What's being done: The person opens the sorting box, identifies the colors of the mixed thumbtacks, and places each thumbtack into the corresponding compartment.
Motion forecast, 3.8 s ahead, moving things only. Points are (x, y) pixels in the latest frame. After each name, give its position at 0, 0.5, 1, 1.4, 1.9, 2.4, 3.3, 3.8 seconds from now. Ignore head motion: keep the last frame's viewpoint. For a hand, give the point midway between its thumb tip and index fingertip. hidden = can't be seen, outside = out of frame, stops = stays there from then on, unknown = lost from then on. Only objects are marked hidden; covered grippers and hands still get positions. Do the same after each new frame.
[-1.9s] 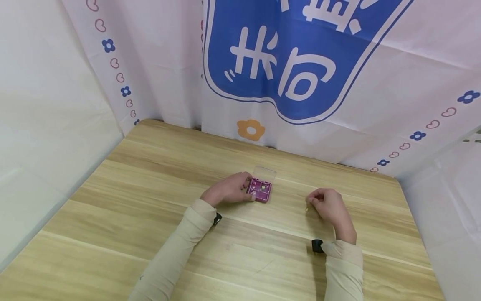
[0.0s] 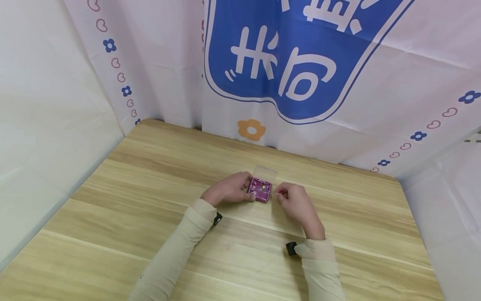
gold thumbtack: (275, 195) (267, 194) (260, 194) stops
right hand: (269, 194) (262, 194) (261, 194) (262, 195) (285, 193) (302, 196) (298, 207) (300, 208)

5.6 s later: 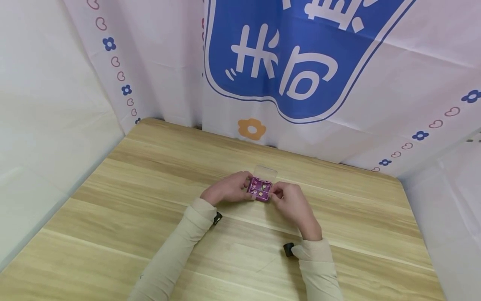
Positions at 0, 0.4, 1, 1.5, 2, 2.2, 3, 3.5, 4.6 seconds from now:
purple sorting box with clear lid: (260, 189) (260, 189) (260, 189) (260, 189) (262, 191) (262, 193) (267, 197) (269, 193) (270, 187)
gold thumbtack: (261, 194) (261, 194) (261, 194) (261, 194) (262, 196) (262, 197) (267, 202) (270, 198) hidden
gold thumbtack: (270, 192) (268, 193) (264, 194) (264, 194) (266, 196) (266, 198) (271, 203) (274, 199) hidden
left hand: (247, 187) (247, 187) (247, 187) (247, 188) (247, 186) (248, 186) (254, 193) (258, 189) (259, 185)

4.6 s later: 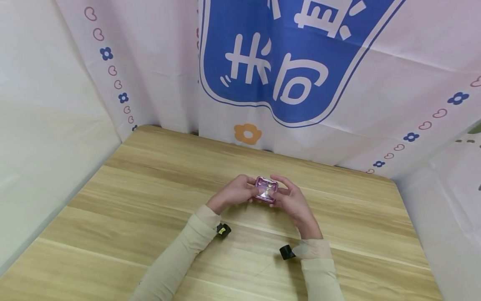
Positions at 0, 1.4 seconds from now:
right hand: (264, 185) (267, 195)

